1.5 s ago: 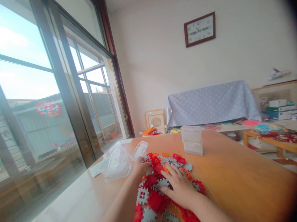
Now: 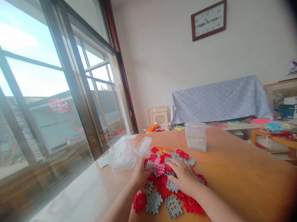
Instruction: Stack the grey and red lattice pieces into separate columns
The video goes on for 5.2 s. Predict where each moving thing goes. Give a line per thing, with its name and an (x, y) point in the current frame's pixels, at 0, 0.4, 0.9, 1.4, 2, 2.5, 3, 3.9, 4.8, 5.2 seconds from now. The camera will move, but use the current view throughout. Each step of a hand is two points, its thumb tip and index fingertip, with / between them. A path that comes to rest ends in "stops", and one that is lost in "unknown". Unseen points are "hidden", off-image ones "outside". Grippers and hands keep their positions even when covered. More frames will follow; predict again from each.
left hand: (151, 171)/(149, 161) (160, 162)/(157, 151) (153, 206)/(149, 167) (150, 197)/(148, 174) (148, 180)/(144, 173) (151, 177)/(148, 170) (149, 163)/(147, 157) unknown
right hand: (171, 176)/(166, 164) (171, 174)/(168, 162) (167, 172)/(166, 162) (169, 172)/(166, 163) (160, 204)/(155, 188) (160, 200)/(156, 185) (161, 191)/(157, 176) (172, 175)/(168, 165) outside/(154, 192) (165, 184)/(163, 179)

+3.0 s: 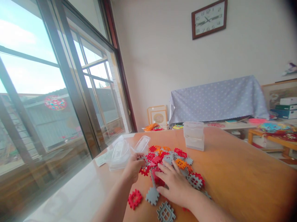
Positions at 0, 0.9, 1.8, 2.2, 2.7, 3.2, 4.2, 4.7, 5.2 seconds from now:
right hand: (159, 190)/(154, 175) (170, 174)/(166, 164) (159, 221)/(151, 191) (163, 183)/(161, 178) (171, 220)/(170, 201) (171, 215)/(165, 201) (174, 163)/(173, 151) (175, 174)/(167, 158) (173, 172)/(164, 157)

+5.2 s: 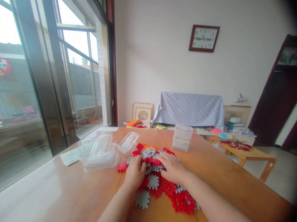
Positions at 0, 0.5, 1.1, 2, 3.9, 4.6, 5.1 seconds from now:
pile of red, grey and orange lattice pieces: (157, 177) (154, 175) (154, 176) (149, 178) (150, 173) (151, 176) (152, 176)
left hand: (143, 162)/(145, 163) (140, 163)/(141, 164) (140, 163)/(141, 162) (135, 160)/(136, 154) (143, 163)/(140, 159) (140, 158)/(140, 158) (139, 157)/(138, 157)
right hand: (166, 174)/(156, 157) (162, 169)/(152, 154) (161, 158)/(156, 147) (149, 148)/(151, 154) unknown

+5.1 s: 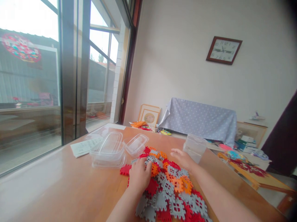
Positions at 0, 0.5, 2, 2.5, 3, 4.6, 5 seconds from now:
left hand: (150, 162)/(148, 161) (152, 166)/(148, 162) (149, 167)/(147, 160) (150, 168)/(150, 165) (155, 168)/(150, 164) stops
right hand: (171, 154)/(170, 149) (170, 181)/(165, 162) (166, 158)/(163, 148) (184, 169)/(181, 159) outside/(187, 186) (180, 181)/(183, 166) (176, 165)/(176, 163)

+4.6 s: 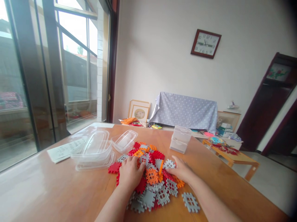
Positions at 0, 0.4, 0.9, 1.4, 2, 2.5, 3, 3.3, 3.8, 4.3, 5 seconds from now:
pile of red, grey and orange lattice pieces: (149, 175) (149, 175) (149, 176) (149, 176) (148, 173) (146, 168) (144, 166) (145, 167) (148, 169) (149, 171) (149, 172)
left hand: (143, 163)/(139, 160) (143, 163)/(139, 161) (141, 157)/(138, 155) (144, 163)/(144, 158) (138, 156)/(138, 162) (143, 161)/(139, 155) (143, 164)/(141, 157) (143, 163)/(141, 157) (147, 160)/(136, 152) (148, 161)/(140, 151) (149, 166)/(142, 156)
right hand: (168, 170)/(171, 157) (163, 157)/(164, 154) (160, 145)/(161, 145) (157, 157)/(158, 155) (152, 149)/(151, 149) (147, 141)/(148, 144) (135, 147)/(136, 144) (141, 148)/(141, 147) (146, 146)/(146, 144) (154, 144)/(154, 143) (158, 153)/(158, 152)

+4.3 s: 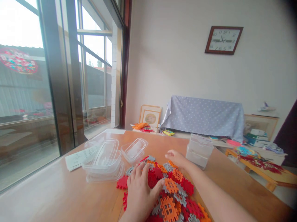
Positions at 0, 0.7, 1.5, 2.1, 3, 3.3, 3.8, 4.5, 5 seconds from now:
pile of red, grey and orange lattice pieces: (161, 190) (161, 191) (163, 204) (156, 194) (157, 187) (160, 186) (165, 185) (167, 203) (166, 203)
left hand: (160, 180)/(150, 165) (162, 186)/(153, 171) (156, 178)/(152, 173) (160, 181)/(155, 172) (161, 185)/(154, 174) (161, 183)/(157, 173) (162, 184)/(158, 174) (165, 188)/(162, 176) (166, 190)/(163, 178)
right hand: (166, 156)/(167, 154) (171, 167)/(171, 165) (199, 184)/(194, 175) outside/(184, 195) (180, 203)/(178, 190) (179, 211)/(176, 181) (187, 201)/(180, 180) (188, 189)/(184, 171) (188, 187)/(183, 175)

